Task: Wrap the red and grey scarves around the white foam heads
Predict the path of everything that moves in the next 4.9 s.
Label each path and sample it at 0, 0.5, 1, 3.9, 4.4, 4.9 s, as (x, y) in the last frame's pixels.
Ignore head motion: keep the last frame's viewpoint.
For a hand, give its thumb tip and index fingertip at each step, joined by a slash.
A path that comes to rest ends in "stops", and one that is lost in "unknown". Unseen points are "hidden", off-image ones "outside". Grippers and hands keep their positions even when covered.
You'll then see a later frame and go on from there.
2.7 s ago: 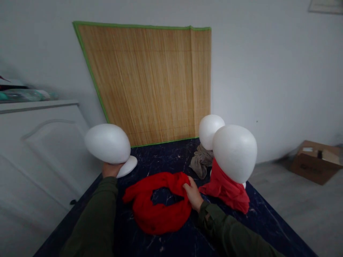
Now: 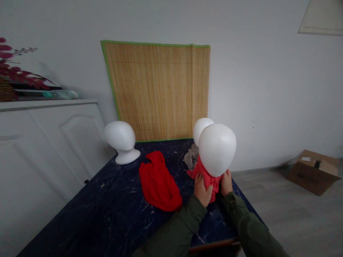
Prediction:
white foam head: (217, 151) (208, 155) (189, 156) (98, 157) stops
white foam head: (201, 129) (201, 129) (201, 129) hidden hidden (174, 137)
coral red scarf: (207, 178) (178, 175) (168, 183) (177, 182) stops
grey scarf: (191, 156) hidden hidden hidden hidden (161, 168)
left hand: (211, 185)/(209, 172) (161, 172)/(162, 163) (151, 148)/(149, 142) (164, 180)/(155, 170) (164, 176)/(154, 168) (166, 177)/(156, 165)
right hand: (222, 170)/(221, 167) (206, 174)/(205, 168) (190, 174)/(188, 172) unknown

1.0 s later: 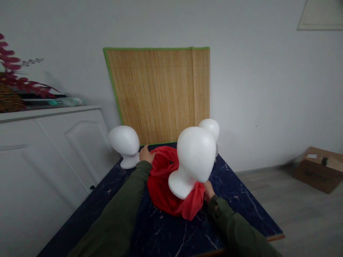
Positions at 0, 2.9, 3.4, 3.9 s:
white foam head: (195, 158) (104, 163) stops
white foam head: (210, 128) hidden hidden (176, 140)
coral red scarf: (174, 187) (184, 185) stops
left hand: (156, 152)/(154, 146) (170, 184)/(160, 174) (170, 180)/(160, 172) (173, 182)/(162, 170)

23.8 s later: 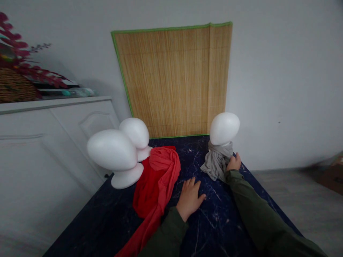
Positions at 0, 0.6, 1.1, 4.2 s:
coral red scarf: (166, 178) (175, 164) (209, 198) outside
left hand: (204, 194)/(200, 180) (186, 178)/(185, 171) (182, 178)/(182, 177) (147, 235)/(164, 226)
right hand: (232, 156)/(235, 152) (206, 171)/(195, 182) (221, 173)/(221, 180) outside

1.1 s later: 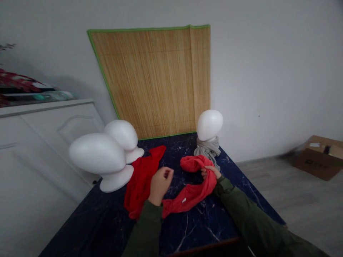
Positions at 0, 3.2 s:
coral red scarf: (196, 189) outside
left hand: (170, 174)/(170, 173) (136, 228)/(153, 219)
right hand: (206, 166)/(207, 172) outside

